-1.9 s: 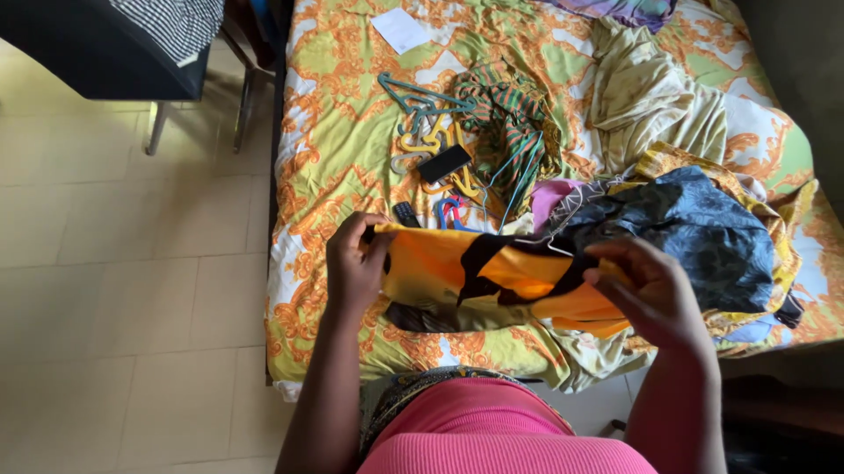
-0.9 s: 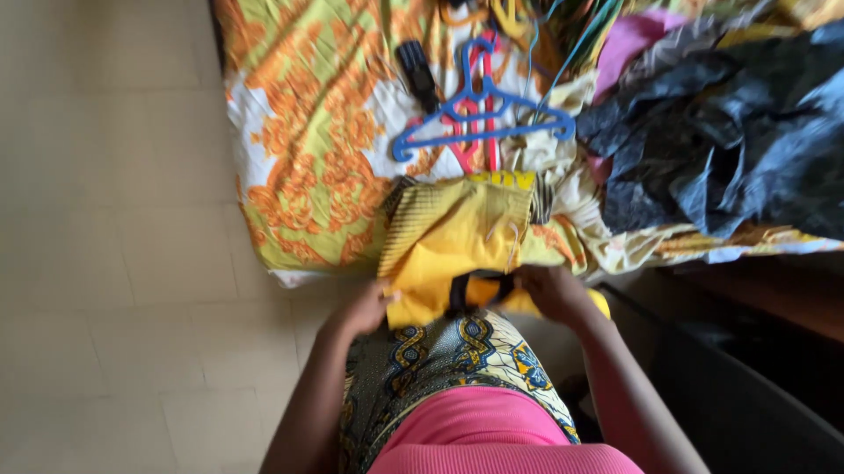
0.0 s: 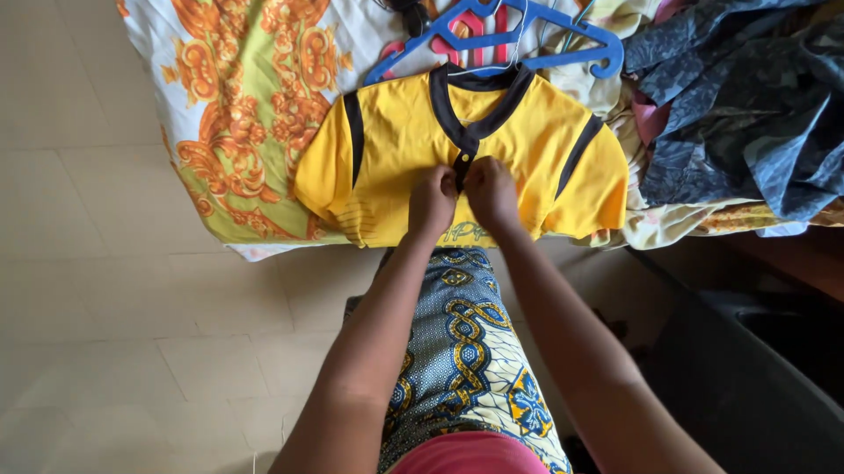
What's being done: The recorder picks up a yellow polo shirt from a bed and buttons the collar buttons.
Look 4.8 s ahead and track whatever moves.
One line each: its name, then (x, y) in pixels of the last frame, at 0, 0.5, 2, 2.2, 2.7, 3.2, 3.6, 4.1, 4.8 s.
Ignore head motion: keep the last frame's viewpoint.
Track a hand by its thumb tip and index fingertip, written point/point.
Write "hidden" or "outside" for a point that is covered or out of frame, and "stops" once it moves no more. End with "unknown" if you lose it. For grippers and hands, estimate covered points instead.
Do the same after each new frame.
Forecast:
left hand: (450, 181)/(454, 176) (464, 176)/(464, 165) (483, 176)/(471, 180) (469, 170)/(470, 177) (467, 169)/(470, 180) (467, 171)/(464, 176) (466, 143)/(470, 134) (464, 153)/(467, 140) (463, 146)/(465, 142)
right hand: (468, 179)/(469, 173) (485, 178)/(489, 179) (478, 181)/(478, 181) (473, 180)/(475, 181) (471, 181)/(474, 179) (483, 179)/(480, 184) (487, 142)/(489, 116) (499, 148)/(498, 140) (477, 110)/(476, 147)

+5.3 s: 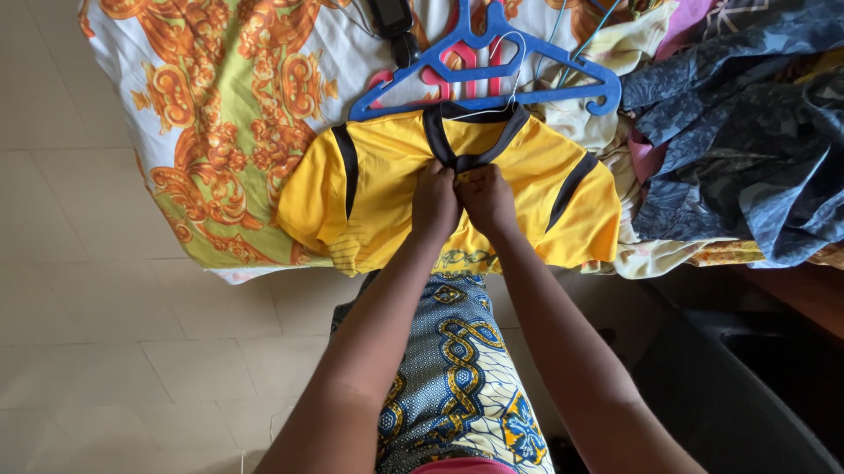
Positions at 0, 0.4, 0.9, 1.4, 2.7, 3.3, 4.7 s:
left hand: (451, 181)/(452, 180) (450, 178)/(452, 178) (472, 178)/(466, 181) (473, 180)/(473, 183) (475, 175)/(478, 191) (471, 182)/(474, 193) (464, 222)/(445, 162)
right hand: (456, 182)/(474, 179) (472, 187)/(476, 179) (487, 195)/(487, 196) (480, 189)/(482, 188) (482, 191)/(482, 190) (478, 197)/(479, 195) (476, 152)/(482, 147)

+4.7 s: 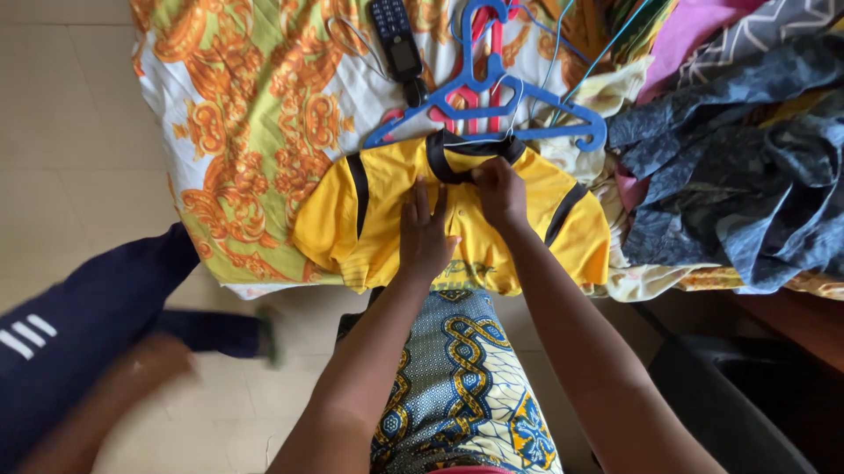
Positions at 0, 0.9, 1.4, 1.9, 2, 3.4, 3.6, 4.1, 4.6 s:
yellow polo shirt with black collar: (456, 221) (453, 214) (441, 251) (413, 414) outside outside outside outside outside
white wire hanger: (502, 136) (468, 143) (452, 214) (416, 376) (393, 447) outside outside outside outside
left hand: (461, 240)/(444, 184) (437, 141)/(436, 127) (441, 190)/(437, 181) (412, 397)/(398, 384) (383, 468)/(364, 451) outside outside outside outside
right hand: (472, 176)/(477, 171) (495, 121)/(495, 124) (465, 183)/(470, 180) (415, 433)/(431, 404) outside outside outside outside outside/(526, 464)

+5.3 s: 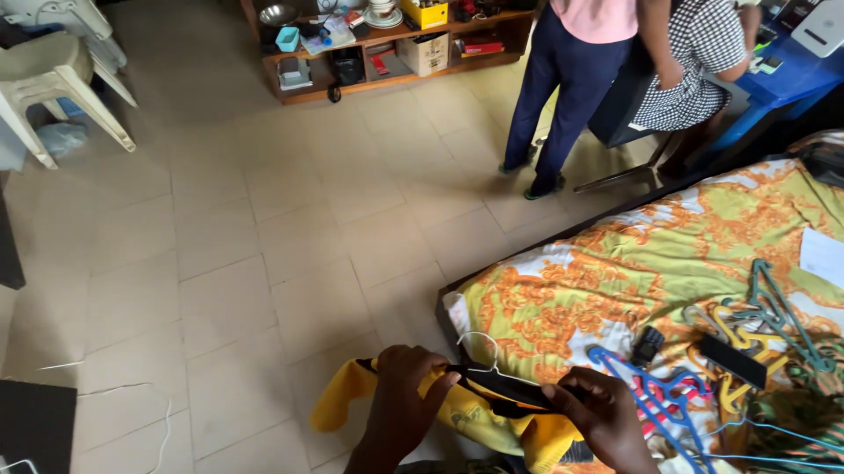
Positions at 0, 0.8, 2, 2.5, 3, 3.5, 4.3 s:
yellow polo shirt with black collar: (468, 411) (309, 450) outside outside outside outside outside
white wire hanger: (494, 370) (300, 423) (355, 443) outside outside outside outside
left hand: (456, 377)/(443, 369) (262, 448)/(261, 445) outside outside outside outside outside
right hand: (550, 393)/(559, 406) (363, 417)/(380, 417) (403, 396)/(416, 389) outside outside outside outside

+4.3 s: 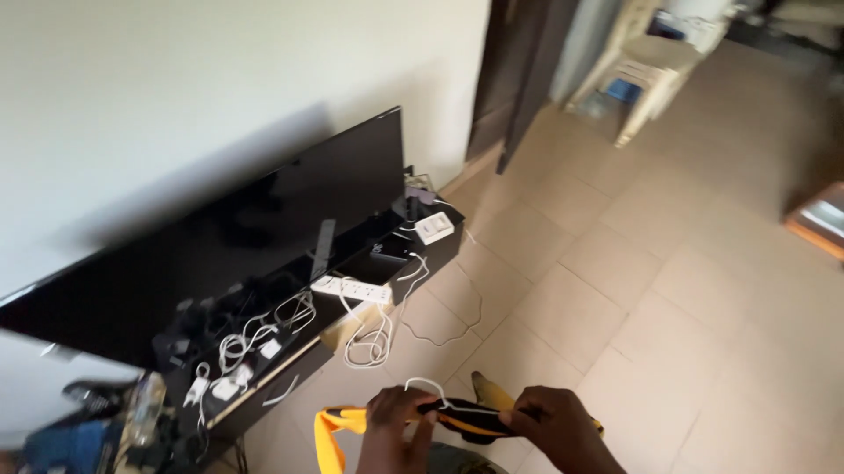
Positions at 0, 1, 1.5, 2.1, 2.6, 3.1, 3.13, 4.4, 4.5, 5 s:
yellow polo shirt with black collar: (455, 424) (416, 413) (461, 410) (517, 415) (536, 436) (588, 456) (592, 457) (606, 281) (607, 273) (669, 251)
white wire hanger: (446, 404) (423, 386) (463, 381) (515, 386) (536, 402) (586, 419) (590, 421) (613, 276) (619, 272) (678, 239)
left hand: (431, 417)/(430, 399) (410, 385)/(412, 383) (452, 379)/(454, 376) (509, 385)/(506, 384) (532, 398)/(528, 395) (590, 415)/(582, 412) (594, 416)/(586, 415) (620, 262)/(602, 266) (621, 252)/(610, 258) (678, 226)/(662, 230)
right hand: (504, 414)/(518, 423) (463, 420)/(472, 441) (506, 413)/(514, 432) (559, 414)/(566, 432) (582, 425)/(588, 443) (633, 448)/(639, 469) (637, 452)/(642, 472) (636, 297)/(639, 305) (639, 292)/(645, 300) (697, 253)/(697, 257)

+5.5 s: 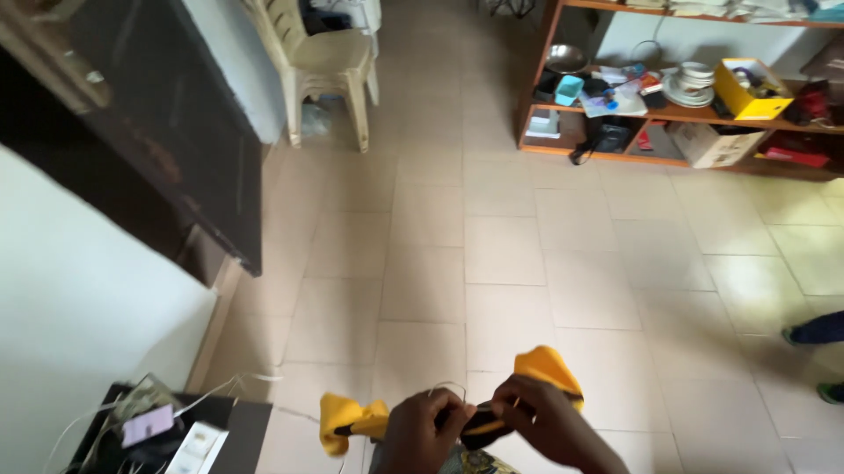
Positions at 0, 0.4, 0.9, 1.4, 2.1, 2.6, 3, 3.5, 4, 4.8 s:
yellow polo shirt with black collar: (468, 421) (470, 353) (420, 221) (391, 167) (411, 76) (431, 48) outside outside outside outside
white wire hanger: (468, 406) (471, 332) (424, 205) (393, 160) (410, 69) (437, 40) outside outside outside outside
left hand: (473, 408)/(459, 416) (475, 327)/(464, 336) (424, 195)/(416, 202) (380, 148)/(377, 149) (403, 61)/(400, 59) (427, 27)/(421, 30) outside outside outside outside
right hand: (497, 410)/(496, 405) (487, 339)/(490, 344) (443, 214)/(452, 222) (413, 172)/(424, 178) (434, 78)/(435, 79) (453, 55)/(458, 58) outside/(455, 4) outside outside outside

